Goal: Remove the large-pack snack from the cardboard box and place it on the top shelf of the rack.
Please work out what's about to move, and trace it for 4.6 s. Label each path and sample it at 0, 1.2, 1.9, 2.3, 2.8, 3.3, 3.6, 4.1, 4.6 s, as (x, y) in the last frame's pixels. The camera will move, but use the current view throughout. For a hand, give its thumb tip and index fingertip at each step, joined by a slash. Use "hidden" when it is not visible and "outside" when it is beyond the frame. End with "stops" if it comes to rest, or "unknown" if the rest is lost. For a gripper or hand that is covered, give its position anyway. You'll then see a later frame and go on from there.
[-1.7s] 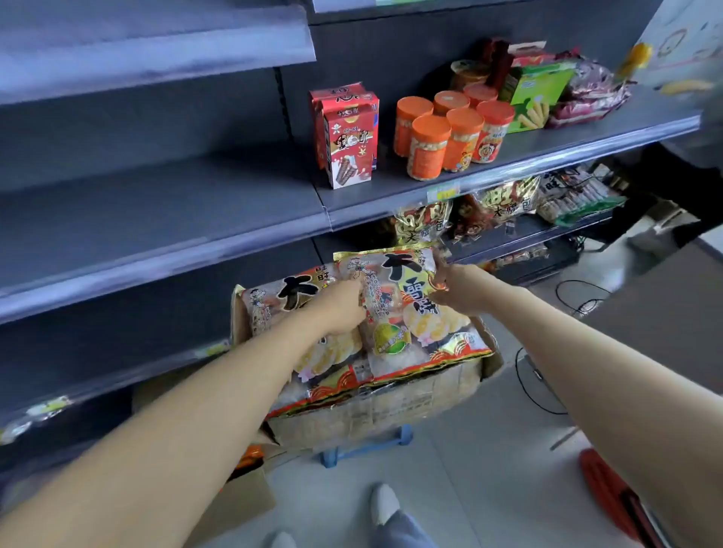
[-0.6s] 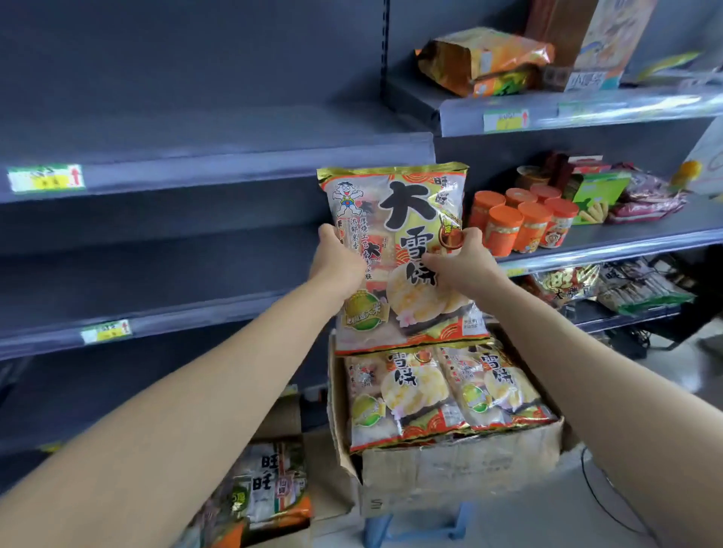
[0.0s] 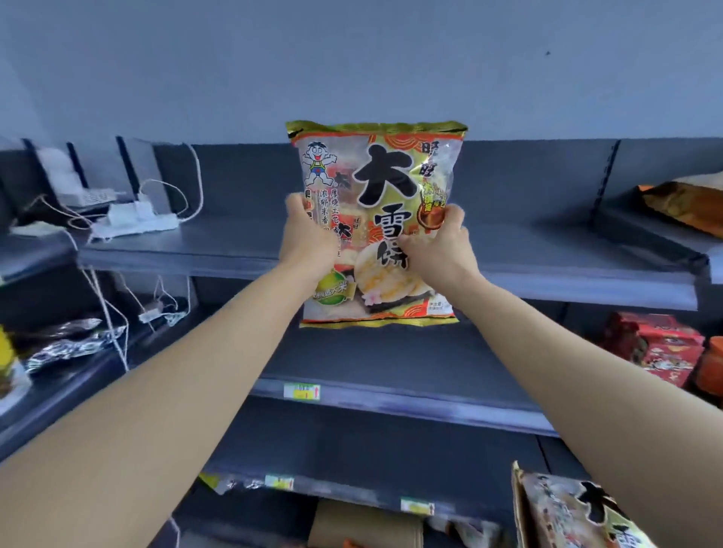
large white rice cracker pack: (376, 224) (250, 181) (256, 182) (251, 177) stops
large white rice cracker pack: (587, 517) (587, 517) (587, 517) (587, 517) (587, 517) (587, 517) outside (639, 542) (619, 362)
left hand: (322, 233)/(312, 198) (207, 192)/(203, 162) (215, 190)/(216, 177) (267, 186)/(277, 176) (462, 346)/(481, 344) (579, 504)/(582, 500) (582, 531)/(559, 516) (611, 523)/(594, 517) (581, 352)/(577, 343)
right hand: (406, 231)/(436, 209) (241, 194)/(268, 164) (254, 196)/(273, 175) (297, 203)/(305, 193) (525, 363)/(538, 368) (649, 527)/(684, 545) outside (673, 519)/outside (640, 333)/(704, 351)

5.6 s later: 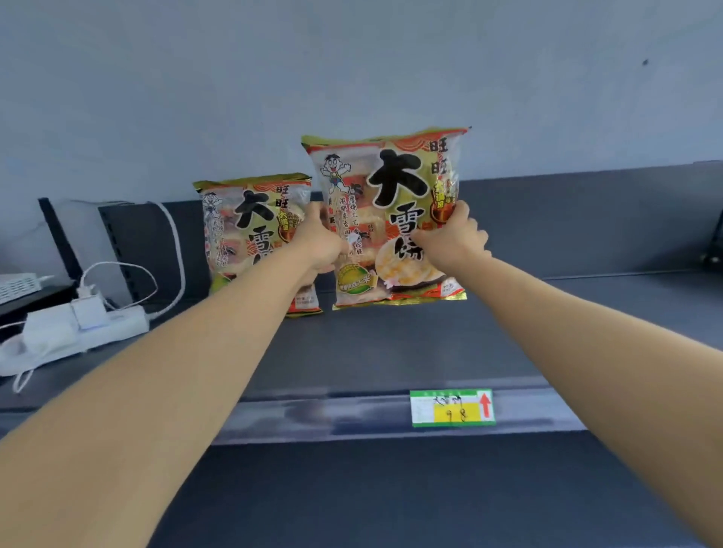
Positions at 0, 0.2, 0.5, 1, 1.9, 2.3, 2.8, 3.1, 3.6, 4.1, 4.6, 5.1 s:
large white rice cracker pack: (393, 219) (382, 238) (372, 233) (366, 230) (367, 257) (353, 246) (356, 230) (356, 226) (361, 226) (361, 219) (363, 229) (360, 231)
left hand: (345, 252)/(333, 208) (344, 255)/(331, 222) (343, 256)/(323, 226) (337, 248)/(332, 221) (379, 256)/(391, 243) (324, 255)/(337, 221) (336, 254)/(327, 198) (340, 249)/(327, 195) (337, 238)/(330, 188) (339, 232)/(327, 182) (335, 249)/(333, 195) (336, 247)/(342, 198)
right hand: (414, 225)/(454, 206) (400, 248)/(437, 231) (391, 251)/(414, 230) (396, 232)/(406, 219) (421, 271)/(447, 245) (392, 228)/(435, 213) (384, 245)/(407, 240) (372, 250)/(381, 250) (383, 239)/(391, 240) (388, 236)/(384, 240) (388, 261)/(381, 255) (398, 253)/(383, 250)

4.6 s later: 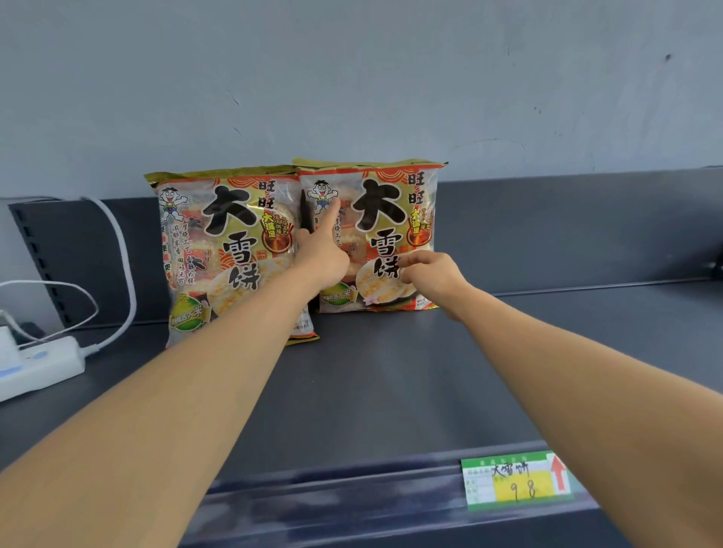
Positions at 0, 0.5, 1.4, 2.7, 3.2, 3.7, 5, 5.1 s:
large white rice cracker pack: (373, 237) (372, 239) (376, 247) (519, 312) stops
left hand: (335, 261)/(332, 193) (339, 259)/(345, 198) (333, 265)/(347, 208) outside outside outside outside outside
right hand: (400, 276)/(391, 268) (414, 266)/(396, 262) (413, 271)/(394, 262) outside outside outside outside outside

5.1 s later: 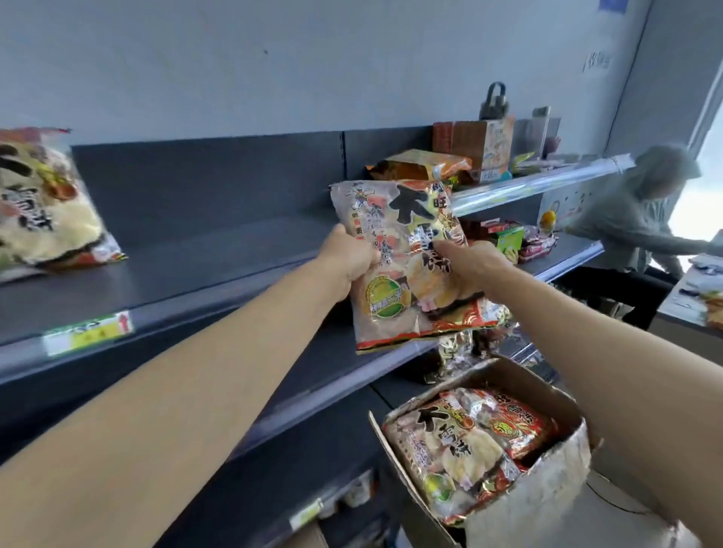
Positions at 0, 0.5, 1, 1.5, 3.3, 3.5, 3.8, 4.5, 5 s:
large white rice cracker pack: (409, 262) (216, 174) (175, 189) (172, 202) hidden hidden hidden (153, 204) (153, 204)
large white rice cracker pack: (450, 454) (450, 454) (450, 454) (450, 454) (450, 454) (450, 454) (451, 452) (453, 378) (371, 225)
left hand: (387, 257)/(365, 236) (163, 191)/(133, 141) (137, 197)/(108, 171) (129, 207)/(107, 176) unknown
right hand: (430, 236)/(457, 260) (235, 151)/(263, 166) (207, 190)/(215, 189) (204, 206)/(213, 194) (474, 417)/(481, 418) (471, 432)/(477, 432) (465, 424)/(468, 424) (477, 373)/(470, 369) (393, 211)/(388, 208)

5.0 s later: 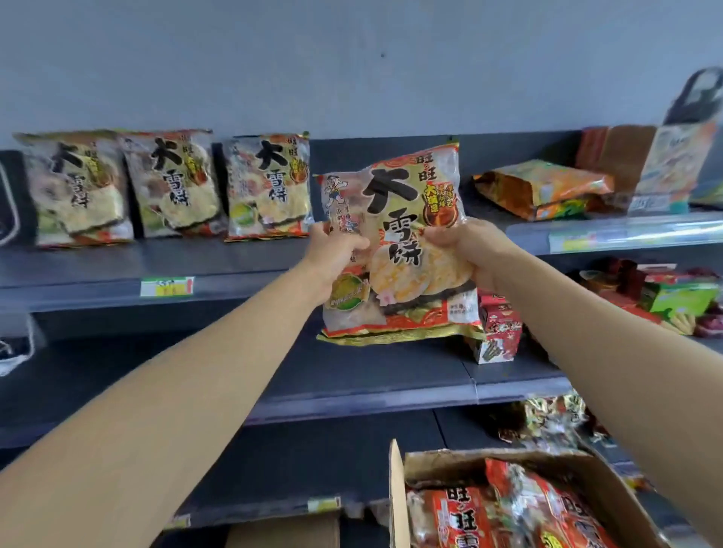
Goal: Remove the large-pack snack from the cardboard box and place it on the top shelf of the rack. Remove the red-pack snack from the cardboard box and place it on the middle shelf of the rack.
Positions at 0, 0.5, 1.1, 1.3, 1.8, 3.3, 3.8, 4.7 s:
large white rice cracker pack: (398, 246) (353, 157) (360, 174) (360, 176) (359, 190) stops
red rice cracker pack: (548, 511) hidden hidden hidden hidden (554, 535) (546, 529) (239, 403)
left hand: (371, 241)/(336, 222) (316, 176)/(303, 146) (335, 191)/(326, 170) (334, 192)/(326, 174) (350, 185)/(354, 175) (551, 519)/(506, 504) (529, 504)/(502, 485) (159, 415)/(159, 403)
right hand: (419, 235)/(423, 230) (373, 148)/(381, 146) (380, 178)/(396, 171) (376, 192)/(390, 178) (386, 191)/(390, 183) (572, 500)/(590, 536) (565, 509)/(566, 532) (238, 410)/(254, 410)

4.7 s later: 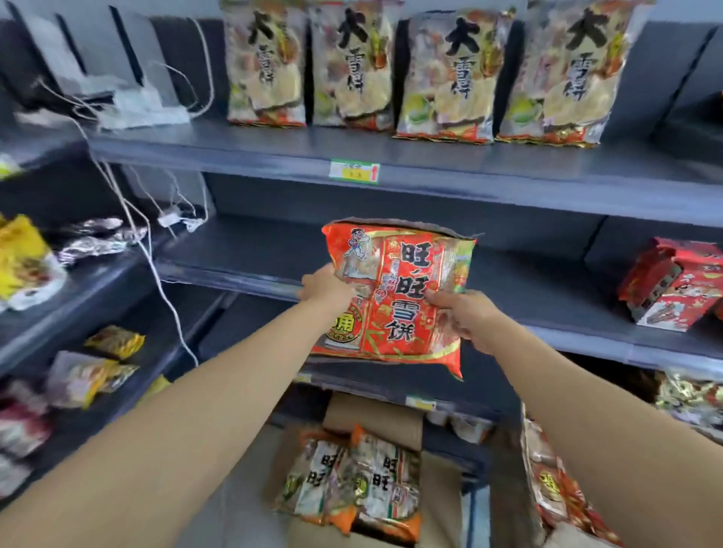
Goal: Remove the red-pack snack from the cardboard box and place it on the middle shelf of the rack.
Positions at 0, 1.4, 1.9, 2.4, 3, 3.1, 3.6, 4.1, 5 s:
red rice cracker pack: (393, 296) (273, 233) (289, 211) (290, 212) (279, 215) (279, 215) (279, 215) hidden hidden
red rice cracker pack: (559, 492) (559, 492) (559, 492) (559, 492) (559, 492) (559, 492) (559, 492) (591, 493) (590, 506)
left hand: (352, 284)/(347, 275) (214, 212)/(211, 213) (226, 199)/(223, 195) (228, 208)/(225, 195) (226, 219)/(233, 214) (239, 228)/(248, 224) (481, 358)/(488, 358) (592, 464)/(582, 461) (594, 472)/(577, 470)
right hand: (421, 298)/(426, 302) (258, 216)/(269, 217) (270, 207)/(276, 203) (271, 211)/(272, 199) (252, 226)/(255, 218) (264, 233)/(269, 224) (527, 380)/(529, 368) (678, 499)/(682, 514) (660, 478)/(666, 490)

